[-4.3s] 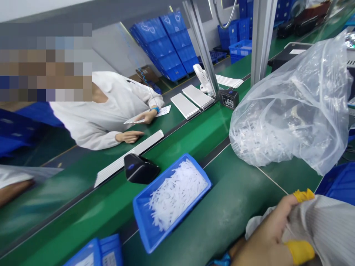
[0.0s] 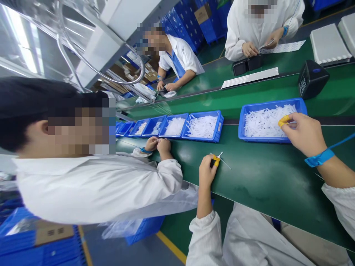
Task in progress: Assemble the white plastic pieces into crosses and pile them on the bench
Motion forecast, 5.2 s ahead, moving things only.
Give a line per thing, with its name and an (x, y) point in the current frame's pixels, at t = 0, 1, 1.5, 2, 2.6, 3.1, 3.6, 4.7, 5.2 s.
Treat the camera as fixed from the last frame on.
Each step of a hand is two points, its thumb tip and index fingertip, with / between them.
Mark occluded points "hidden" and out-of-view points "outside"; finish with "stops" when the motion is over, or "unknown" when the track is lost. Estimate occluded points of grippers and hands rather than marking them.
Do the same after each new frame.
white plastic cross: (220, 158) (301, 178) (302, 171) (302, 166) (302, 166) (304, 167) (300, 166) (305, 158) (304, 159)
left hand: (215, 161)/(216, 159) (297, 175)/(302, 171) (299, 173)/(307, 172) (298, 164)/(305, 161) (298, 162)/(305, 159) (300, 166)/(300, 162) (302, 163)/(302, 157) (296, 162)/(294, 159) (292, 162)/(290, 159)
right hand: (283, 125)/(281, 123) (286, 124)/(284, 120) (276, 133)/(275, 131) (278, 130)/(273, 131) (274, 142)/(269, 143) unknown

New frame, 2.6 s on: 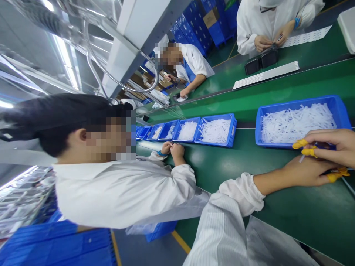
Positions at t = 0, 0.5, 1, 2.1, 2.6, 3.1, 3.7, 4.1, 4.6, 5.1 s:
white plastic cross: (344, 180) (347, 181) (345, 178) (334, 173) (335, 174) (335, 174) (337, 179) (338, 177) (337, 178) (346, 163)
left hand: (335, 174)/(344, 169) (337, 178)/(335, 172) (341, 175)/(341, 167) (332, 174)/(329, 170) (327, 173)/(323, 170) (322, 170)/(323, 169) (322, 169)/(321, 168) (326, 170)/(322, 169) (321, 168)/(319, 167) (340, 168)/(322, 168)

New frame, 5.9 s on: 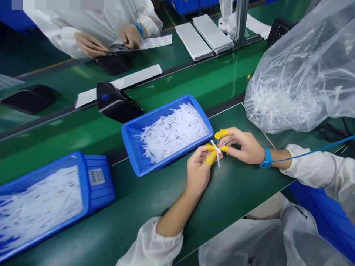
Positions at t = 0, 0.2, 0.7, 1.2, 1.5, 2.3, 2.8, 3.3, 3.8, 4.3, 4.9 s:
white plastic cross: (217, 150) (219, 152) (221, 154) (222, 155) (221, 154) (221, 154) (220, 151) (221, 160) (222, 159) (220, 155) (221, 154)
left hand: (218, 152)/(215, 150) (219, 153)/(216, 151) (219, 157)/(215, 158) (223, 158)/(218, 160) (222, 157)/(218, 157) (223, 157)/(218, 158) (220, 156)/(213, 154) (220, 161)/(217, 157) (217, 160)/(219, 158) (219, 158)/(216, 154) (222, 157)/(218, 152)
right hand: (225, 149)/(217, 138) (225, 150)/(218, 140) (228, 153)/(222, 149) (228, 155)/(224, 151) (225, 155)/(222, 150) (227, 157)/(224, 151) (227, 151)/(222, 147) (229, 157)/(223, 159) (228, 156)/(221, 154) (227, 152)/(219, 148) (228, 152)/(221, 148)

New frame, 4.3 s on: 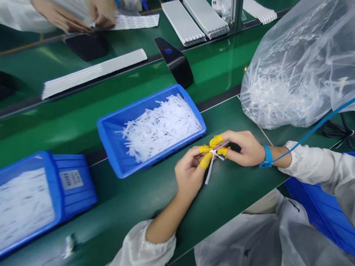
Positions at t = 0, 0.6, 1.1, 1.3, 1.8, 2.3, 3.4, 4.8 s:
white plastic cross: (214, 152) (214, 151) (216, 151) (216, 152) (217, 151) (215, 150) (213, 150) (223, 128)
left hand: (212, 156)/(209, 151) (215, 154)/(211, 149) (214, 155)/(213, 156) (214, 156)/(214, 158) (214, 156)/(215, 158) (215, 154)/(212, 155) (217, 157)/(210, 150) (216, 164)/(219, 152)
right hand: (222, 150)/(212, 145) (223, 149)/(215, 145) (221, 151)/(214, 146) (222, 152)/(214, 147) (220, 152)/(215, 146) (219, 152)/(212, 145) (220, 149)/(213, 143) (229, 128)/(222, 127)

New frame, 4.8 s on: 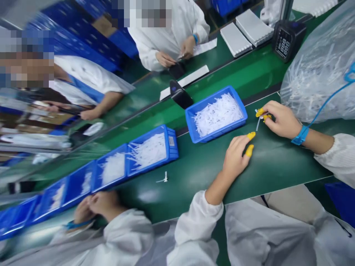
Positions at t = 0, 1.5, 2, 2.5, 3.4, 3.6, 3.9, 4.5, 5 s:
white plastic cross: (165, 179) (248, 142) (252, 142) (254, 143) (244, 143) stops
left hand: (251, 145)/(254, 136) (246, 148)/(248, 136) (246, 148)/(254, 143) (249, 148)/(255, 140) (246, 148)/(244, 140) (244, 148)/(243, 140) (241, 146)/(242, 142) (239, 144)/(241, 142) (238, 144)/(240, 141)
right hand: (265, 118)/(258, 116) (262, 114)/(256, 107) (226, 120)/(229, 122) (228, 119)/(225, 115) (248, 138)/(247, 135) (249, 140)/(248, 141) (250, 142)/(249, 143) (251, 141)/(249, 141) (249, 143)/(249, 140)

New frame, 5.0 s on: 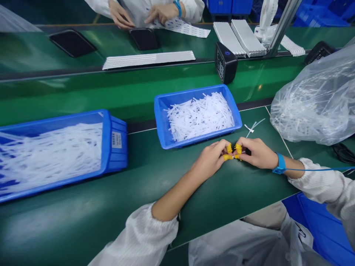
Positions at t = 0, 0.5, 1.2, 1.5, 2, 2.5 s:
white plastic cross: (233, 156) (234, 157) (231, 155) (237, 148) (237, 155) (238, 156)
left hand: (224, 156)/(229, 153) (225, 156)/(229, 153) (224, 155)/(226, 154) (232, 155)/(230, 157) (238, 155)/(233, 152) (240, 159)/(232, 155)
right hand: (238, 155)/(240, 153) (241, 157)/(236, 156) (237, 155)/(235, 156) (243, 150)/(239, 147) (245, 155)/(239, 152) (244, 155)/(242, 153)

